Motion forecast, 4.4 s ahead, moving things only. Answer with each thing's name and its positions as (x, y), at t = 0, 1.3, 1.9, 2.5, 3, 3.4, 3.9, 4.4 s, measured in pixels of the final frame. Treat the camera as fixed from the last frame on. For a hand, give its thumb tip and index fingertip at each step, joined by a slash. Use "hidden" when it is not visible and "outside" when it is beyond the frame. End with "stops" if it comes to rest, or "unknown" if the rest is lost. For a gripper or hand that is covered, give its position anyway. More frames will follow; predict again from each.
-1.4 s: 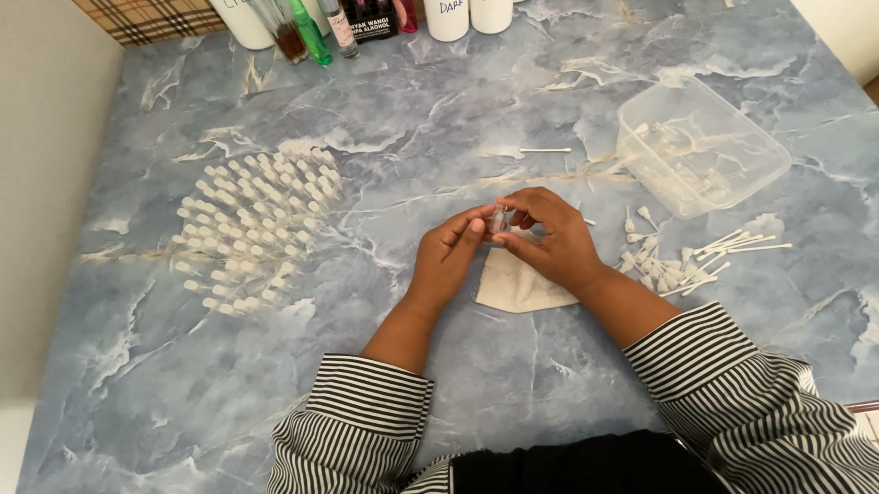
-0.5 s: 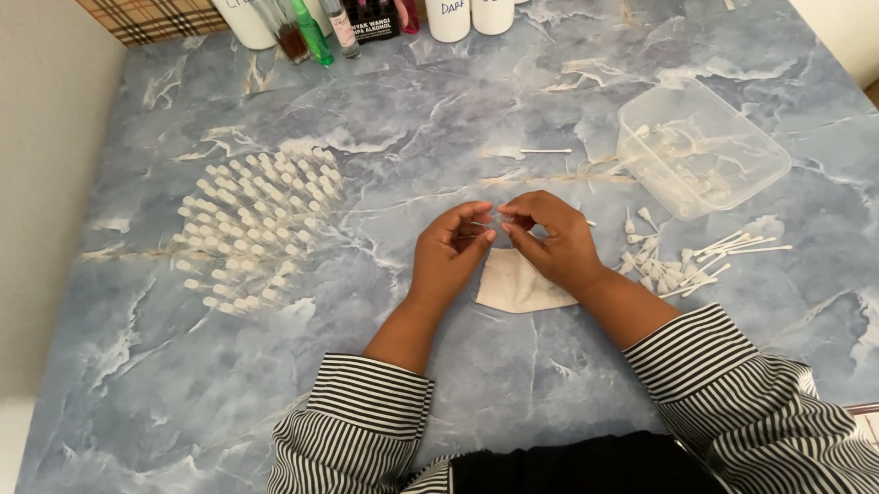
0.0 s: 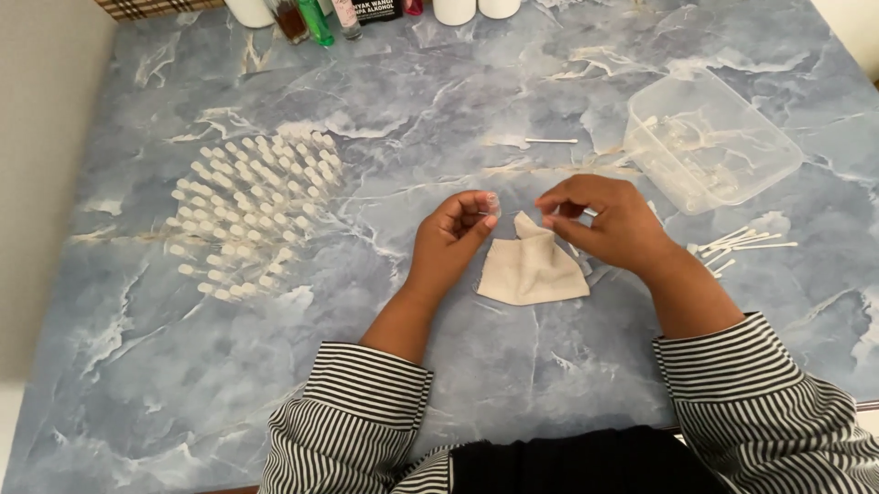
cream cloth: (532, 268) (492, 234) (497, 241) stops
right hand: (545, 219)/(541, 205) (509, 219)/(510, 209) (510, 217)/(513, 210) (506, 219)/(510, 204) (505, 220)/(511, 203) (506, 220)/(514, 211) (506, 218)/(514, 212) (502, 222)/(511, 202)

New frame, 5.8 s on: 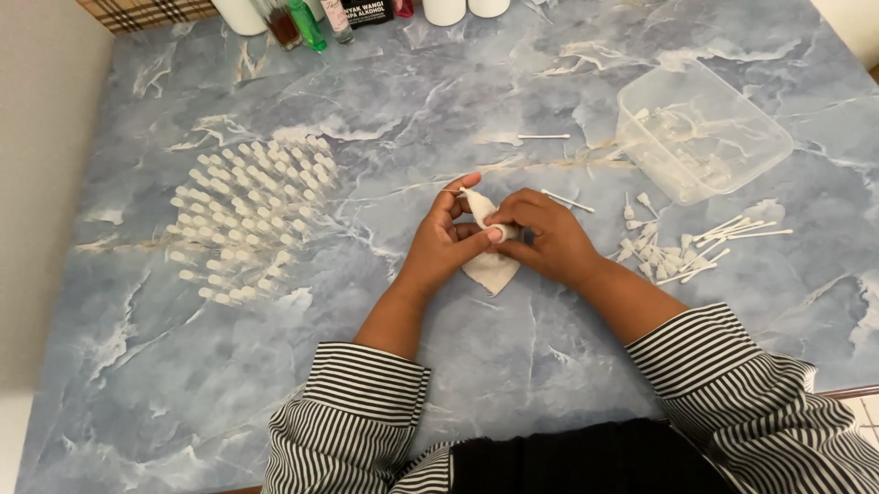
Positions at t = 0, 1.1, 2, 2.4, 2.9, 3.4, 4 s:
right hand: (488, 244)/(492, 221) (495, 227)/(496, 205) (489, 234)/(492, 218) (491, 231)/(498, 214) stops

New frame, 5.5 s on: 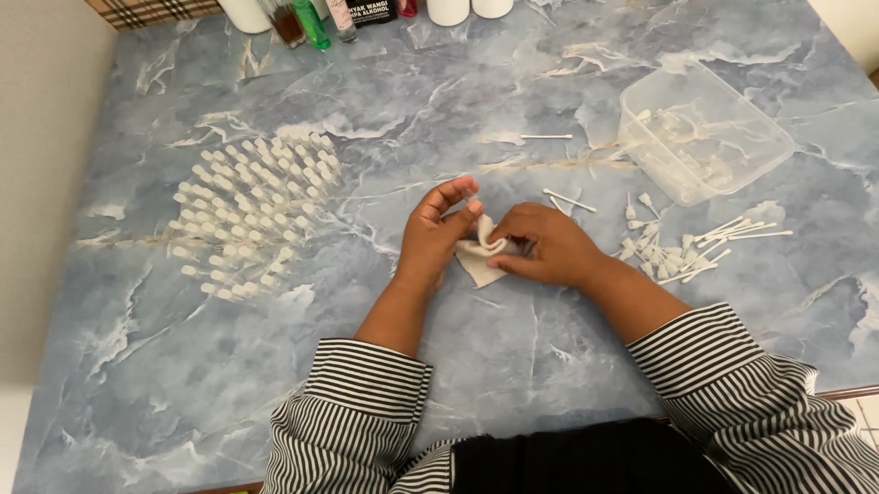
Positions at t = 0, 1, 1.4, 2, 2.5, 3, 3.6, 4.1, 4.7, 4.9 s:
small clear vial: (466, 203) (476, 206) (481, 208) (482, 209) (481, 213) (481, 218) stops
cream cloth: (483, 254) (502, 253) stops
white cotton swab: (562, 211) hidden hidden (512, 207) (507, 211) (507, 214) (506, 215) (505, 218) stops
left hand: (476, 204)/(467, 180) (482, 212)/(471, 187) (486, 212)/(475, 194) (489, 212)/(480, 197) (490, 215)/(481, 197) (494, 228)/(485, 201) (498, 232)/(488, 207) stops
right hand: (487, 261)/(490, 244) (578, 206)/(579, 200) (580, 200)/(587, 202) (530, 201)/(534, 210) (521, 209)/(518, 214) (523, 207)/(520, 188) (516, 215)/(521, 218) (519, 217)/(523, 221) (522, 215)/(538, 225) (518, 222)/(531, 228)

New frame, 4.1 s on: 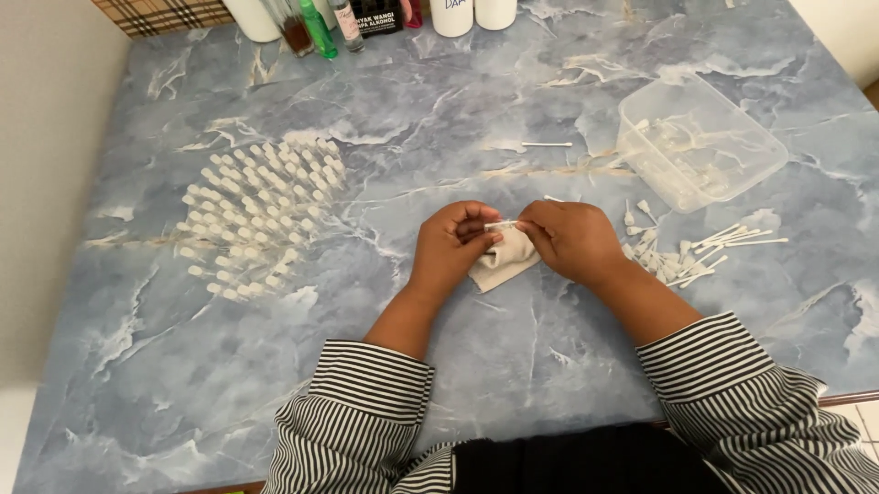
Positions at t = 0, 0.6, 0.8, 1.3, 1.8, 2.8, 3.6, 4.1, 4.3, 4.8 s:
small clear vial: (488, 226) (489, 226) (487, 227) (487, 227) (490, 223) (487, 224) (483, 221) (473, 210) stops
white cotton swab: (508, 222) (512, 222) (508, 227) (508, 225) (510, 220) (508, 226) (521, 218) (539, 209) (531, 204) hidden
left hand: (501, 239)/(495, 217) (503, 242)/(497, 218) (501, 238)/(495, 217) (500, 239)/(496, 216) (502, 234)/(497, 215) (500, 231)/(495, 213) (494, 230)/(492, 209) (484, 218)/(479, 195) stops
right hand: (522, 222)/(525, 226) (524, 220)/(540, 230) (520, 227)/(533, 232) (520, 227)/(529, 230) (526, 219)/(541, 229) (520, 231)/(534, 231) (537, 222)/(539, 222) (549, 214)/(551, 207) (536, 221)/(536, 206) (521, 254)/(507, 256)

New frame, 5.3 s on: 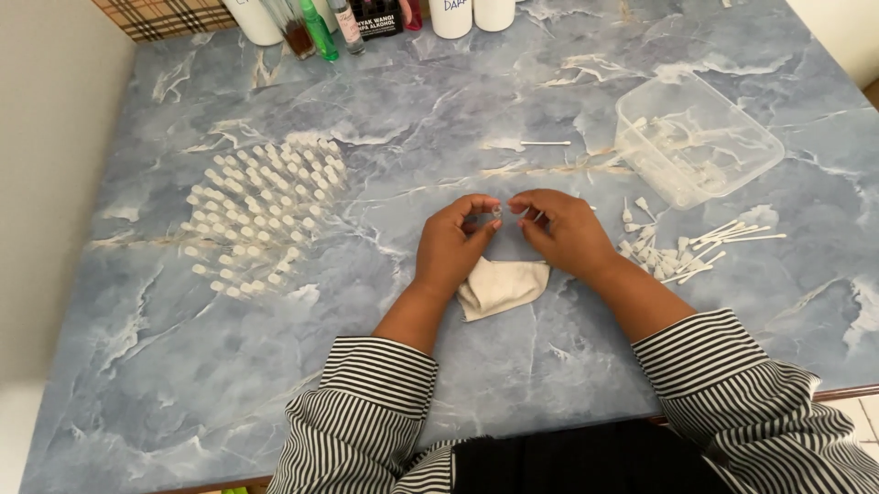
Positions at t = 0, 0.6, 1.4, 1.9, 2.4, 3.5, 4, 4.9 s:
white vial stopper with applicator stick: hidden hidden hidden hidden hidden (596, 208) (509, 222) (509, 226)
left hand: (500, 222)/(497, 203) (493, 219)/(492, 196) (492, 223)/(487, 182) (495, 195)/(495, 168) (632, 234)/(640, 212) (591, 215)/(595, 194) (508, 238)/(507, 215) (501, 232)/(503, 212)
right hand: (523, 224)/(513, 202) (515, 233)/(504, 202) (516, 232)/(503, 196) (634, 181)/(637, 156) (652, 233)/(651, 211) (606, 209)/(619, 173) (522, 224)/(527, 177) (528, 223)/(542, 177)

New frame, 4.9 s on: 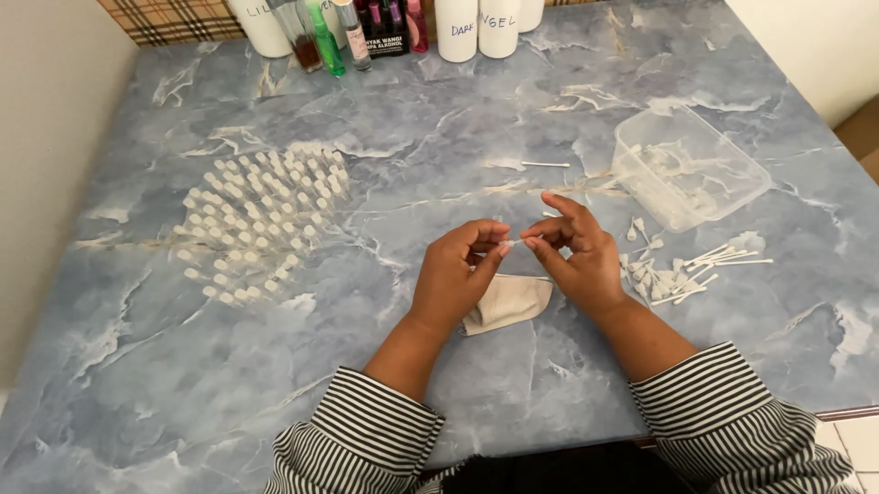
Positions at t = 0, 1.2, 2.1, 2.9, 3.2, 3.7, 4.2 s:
white cotton swab: (552, 214) (538, 235) (530, 243) (527, 248) (528, 239) (521, 246) (524, 245)
white vial stopper with applicator stick: (512, 243) (486, 227) (506, 239) (505, 238) (514, 231) (504, 234) (505, 236)
left hand: (505, 247)/(507, 228) (492, 232)/(493, 222) (512, 246)/(508, 233) stops
right hand: (530, 241)/(545, 197) (537, 233)/(538, 235) (532, 241)/(532, 239) (527, 246)/(527, 247) stops

